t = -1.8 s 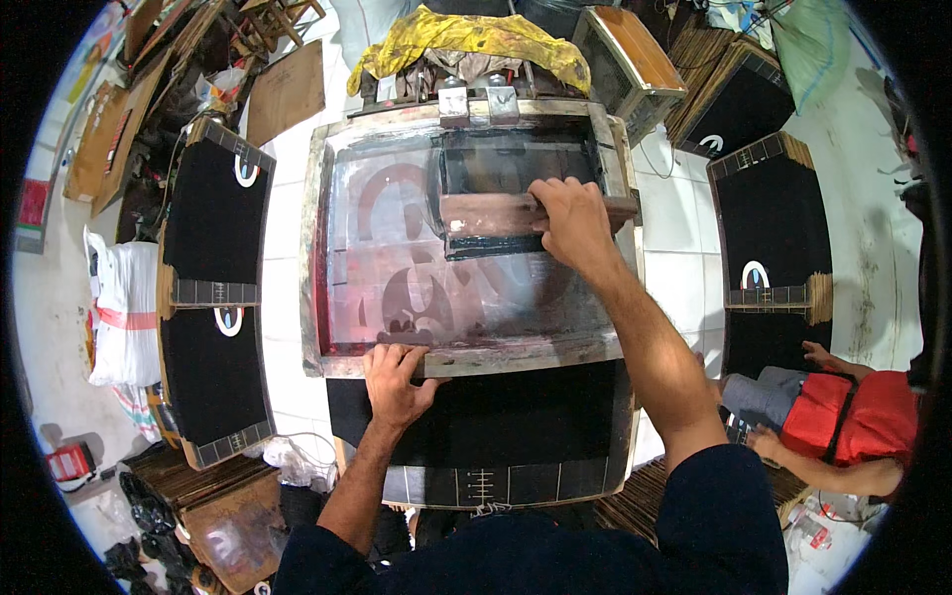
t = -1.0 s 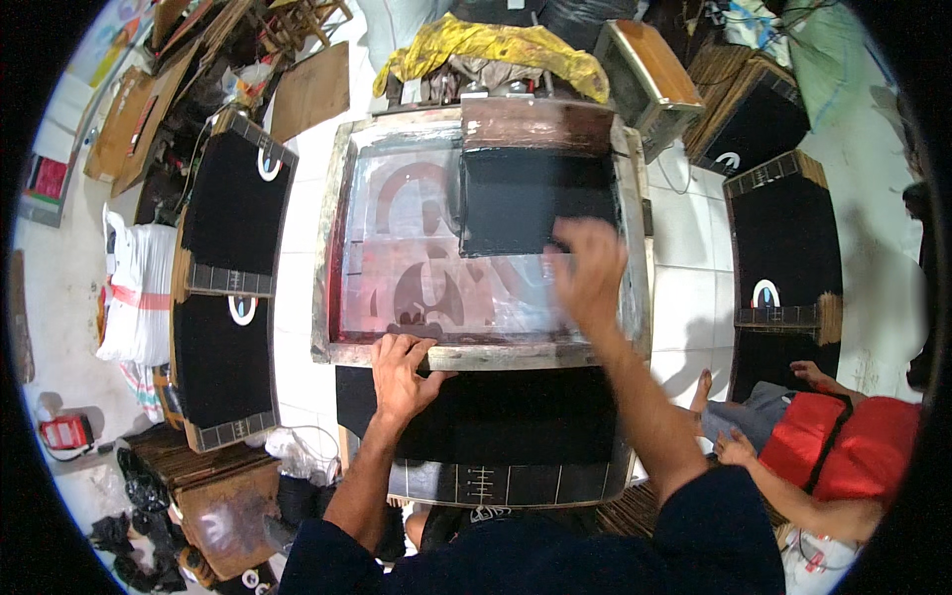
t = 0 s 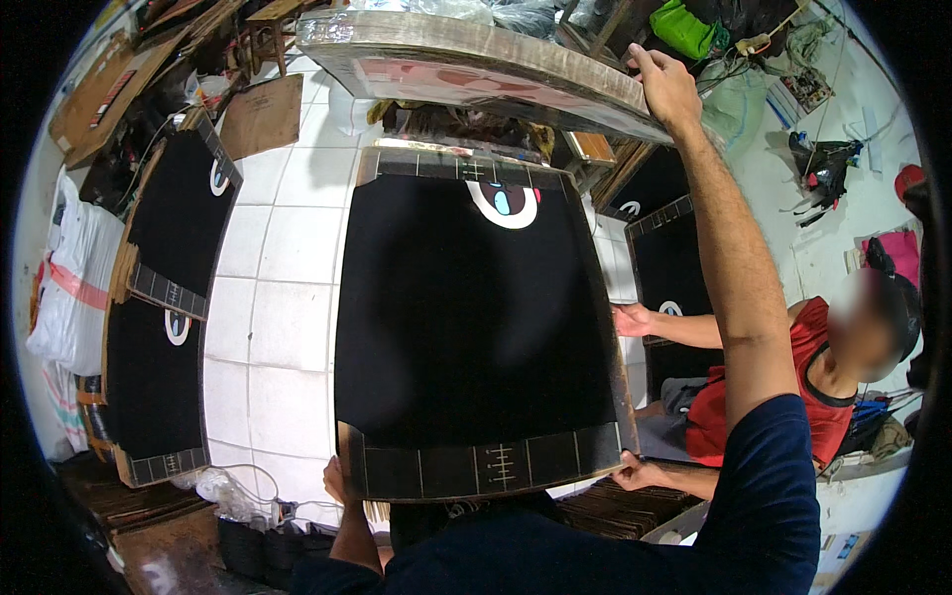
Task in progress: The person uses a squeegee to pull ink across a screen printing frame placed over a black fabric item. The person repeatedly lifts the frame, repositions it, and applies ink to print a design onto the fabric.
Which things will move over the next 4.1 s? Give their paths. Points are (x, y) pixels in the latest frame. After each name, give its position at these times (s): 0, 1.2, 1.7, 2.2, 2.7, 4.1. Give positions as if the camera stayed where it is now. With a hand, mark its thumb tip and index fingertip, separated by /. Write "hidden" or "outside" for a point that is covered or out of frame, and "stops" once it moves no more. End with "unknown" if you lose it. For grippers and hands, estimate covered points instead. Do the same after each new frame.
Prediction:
wooden screen printing frame: (491, 82) (493, 76) (509, 73) (508, 74) (523, 167) (458, 255)
wooden squeegee: (546, 113) (546, 113) (546, 113) (546, 113) (546, 113) (508, 217)
board with black printed fabric: hidden (260, 344) (465, 334) (464, 325) (507, 335) (507, 335)
left hand: (344, 458)/(342, 465) (181, 512)/(185, 509) (358, 445)/(331, 448) (351, 429)/(318, 426) (354, 258)/(355, 232) (439, 363)/(425, 333)
right hand: (631, 48)/(633, 61) (627, 35)/(631, 39) (633, 30)/(634, 48) (634, 4)/(647, 34) (608, 142)/(606, 151) (514, 220)/(513, 203)

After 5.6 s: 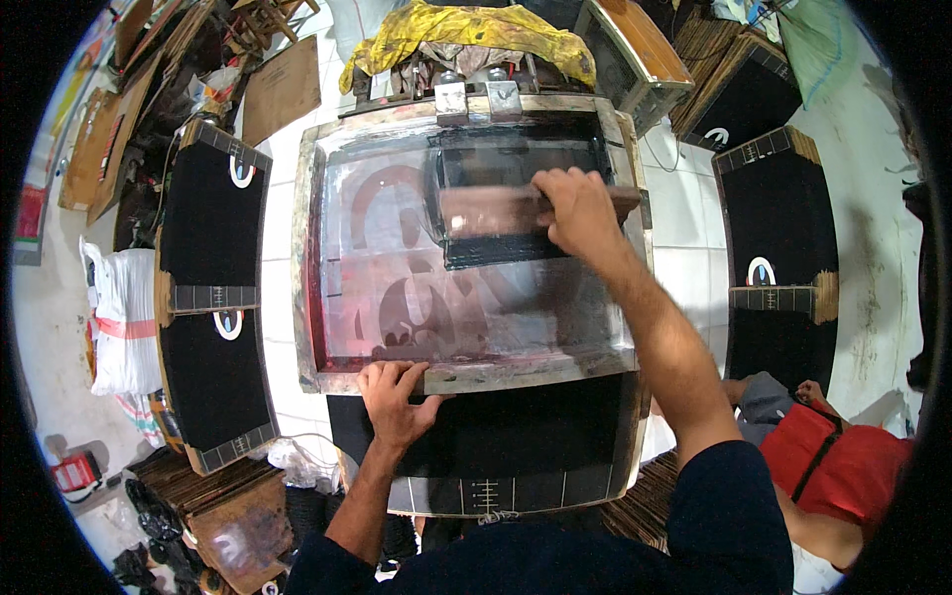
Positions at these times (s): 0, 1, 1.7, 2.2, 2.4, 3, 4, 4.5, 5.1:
wooden screen printing frame: (470, 250) (378, 220) outside outside outside outside outside (351, 28) (349, 48)
wooden squeegee: (535, 208) (517, 69) stops
board with black printed fabric: hidden hidden hidden (349, 344) (272, 391) (255, 397) (487, 330) (486, 335) (491, 323)
left hand: (438, 392)/(426, 366) (342, 335)/(259, 301) (395, 445)/(388, 440) (333, 434)/(338, 438) (237, 457)/(243, 462) (234, 539)/(250, 543) (369, 450)/(347, 447) (365, 449)/(338, 445) (361, 429)/(324, 417)
right hand: (551, 216)/(538, 188) (596, 199)/(626, 180) outside unknown

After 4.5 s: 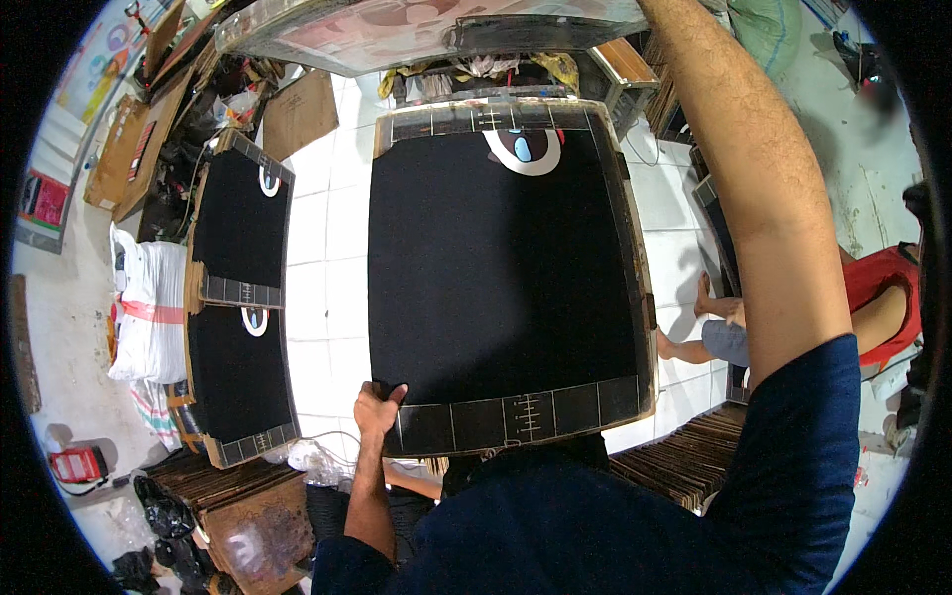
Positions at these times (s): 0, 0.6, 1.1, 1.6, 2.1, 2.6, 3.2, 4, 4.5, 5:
wooden screen printing frame: (439, 30) (444, 38) (502, 162) (495, 197) (491, 207) (492, 207) (495, 205) (495, 201) (495, 201) (494, 150)
wooden squeegee: (523, 60) (523, 60) (523, 60) (524, 99) (523, 103) (532, 123) (545, 174) (543, 166) (523, 101) (530, 65)
board with black printed fabric: (509, 280) (512, 275) (525, 321) stops
left hand: (405, 389)/(377, 392) (399, 378)/(362, 373) (339, 234)/(368, 220) (478, 316)/(443, 288) (488, 319)/(464, 286) (489, 317)/(464, 286) (491, 313)/(463, 283) (479, 308)/(467, 285) (474, 311)/(464, 285) (474, 236)/(435, 193)
right hand: outside outside (562, 174)/(568, 166) (526, 110)/(520, 76) (522, 119)/(523, 105) (537, 144)/(533, 129) (551, 199)/(543, 183) (549, 181)/(539, 161) (526, 113)/(526, 87) (559, 162)/(574, 142)

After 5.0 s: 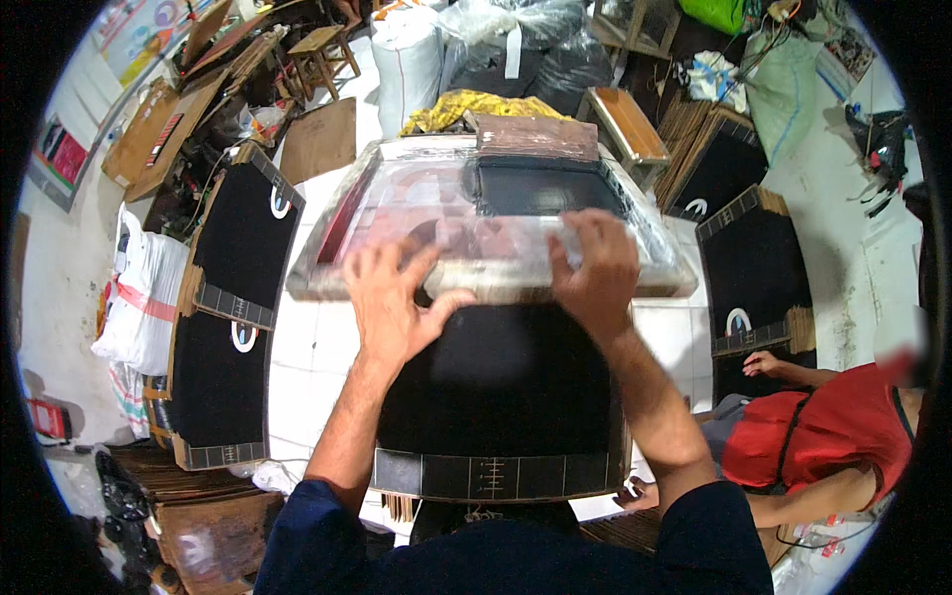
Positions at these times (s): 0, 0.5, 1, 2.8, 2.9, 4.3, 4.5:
wooden screen printing frame: (491, 220) (502, 110) (478, 91) (488, 90) (489, 85) (483, 78) (472, 80)
board with black printed fabric: hidden hidden (388, 363) (248, 409) (255, 403) (492, 344) (491, 341)
left hand: (461, 301)/(429, 254) (394, 470)/(397, 470) (368, 463)/(372, 464) (166, 530)/(172, 533) (170, 525)/(176, 530) (382, 455)/(359, 459) (381, 450)/(354, 449)
right hand: (553, 239)/(570, 220) (586, 62)/(604, 74) (595, 44)/(609, 59) (577, 25)/(593, 24) (576, 24)/(593, 23) outside/(606, 11) outside/(603, 4)

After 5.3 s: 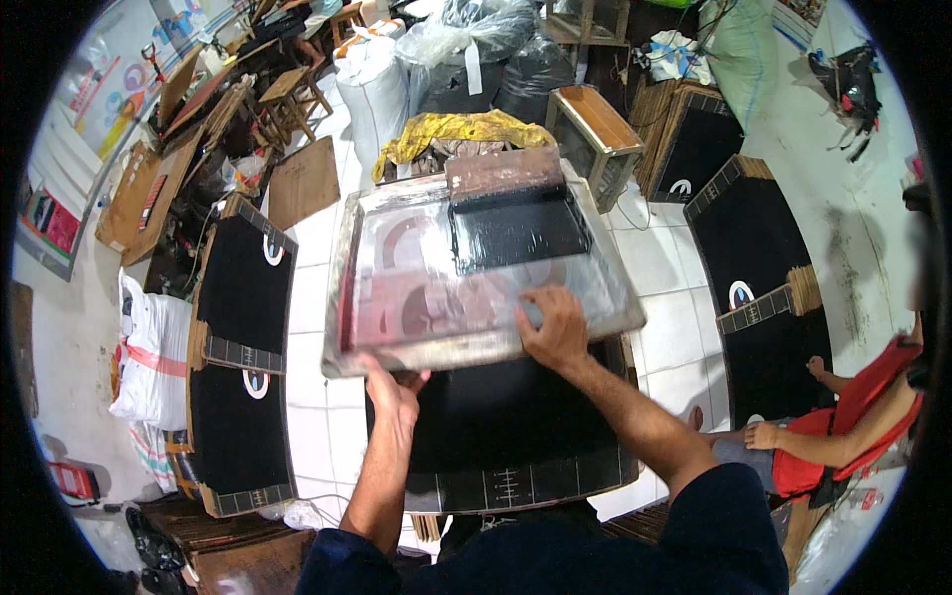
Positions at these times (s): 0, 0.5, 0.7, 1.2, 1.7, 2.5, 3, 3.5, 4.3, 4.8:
wooden screen printing frame: (476, 268) (477, 286) (475, 290) (480, 290) (477, 293) (478, 283) (481, 283) (485, 275) (443, 124) (431, 99)
wooden squeegee: (503, 173) (503, 189) (504, 192) (512, 233) (508, 208) (521, 240) (511, 212) (508, 183) hidden hidden
left hand: (357, 350)/(388, 343) (470, 395)/(433, 366) (470, 398)/(433, 366) (469, 400)/(437, 369) (467, 401)/(435, 371) (451, 389)/(438, 369) (450, 392)/(438, 368) (457, 386)/(437, 364) (420, 487)/(425, 494) (392, 478)/(390, 480)
right hand: (522, 302)/(528, 286) (510, 203)/(503, 177) (506, 210)/(505, 193) (522, 255)/(515, 236) (515, 230)/(510, 213) (531, 254)/(521, 236) (512, 221)/(511, 203) (515, 321)/(522, 294) (510, 46)/(536, 52) (512, 14)/(537, 26)

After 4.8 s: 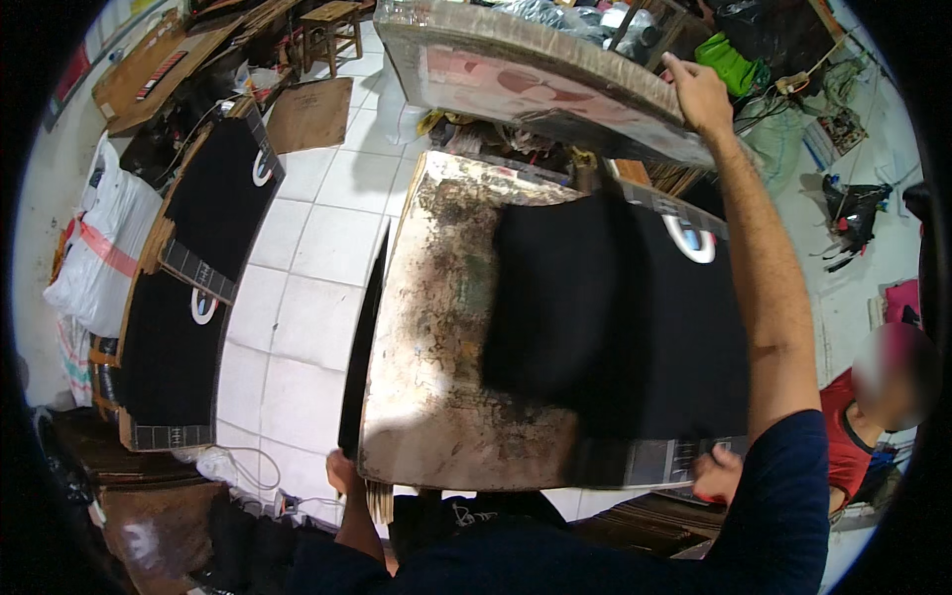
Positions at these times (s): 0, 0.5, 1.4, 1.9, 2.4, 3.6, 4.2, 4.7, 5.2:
wooden screen printing frame: (550, 82) (545, 80) (554, 101) (559, 92) (536, 93) (611, 85) (632, 83) (624, 118) (502, 267)
board with black printed fabric: (364, 342) (181, 358) (487, 355) (500, 346) (497, 344) (546, 286) (552, 275) (621, 260) (621, 260)
right hand: (665, 57)/(667, 73) (655, 40)/(661, 45) (664, 70)/(666, 83) (659, 39)/(674, 64) (663, 33)/(674, 39) (659, 44)/(654, 53) (652, 46)/(655, 55) (647, 77)/(653, 87) (554, 291)/(566, 264)

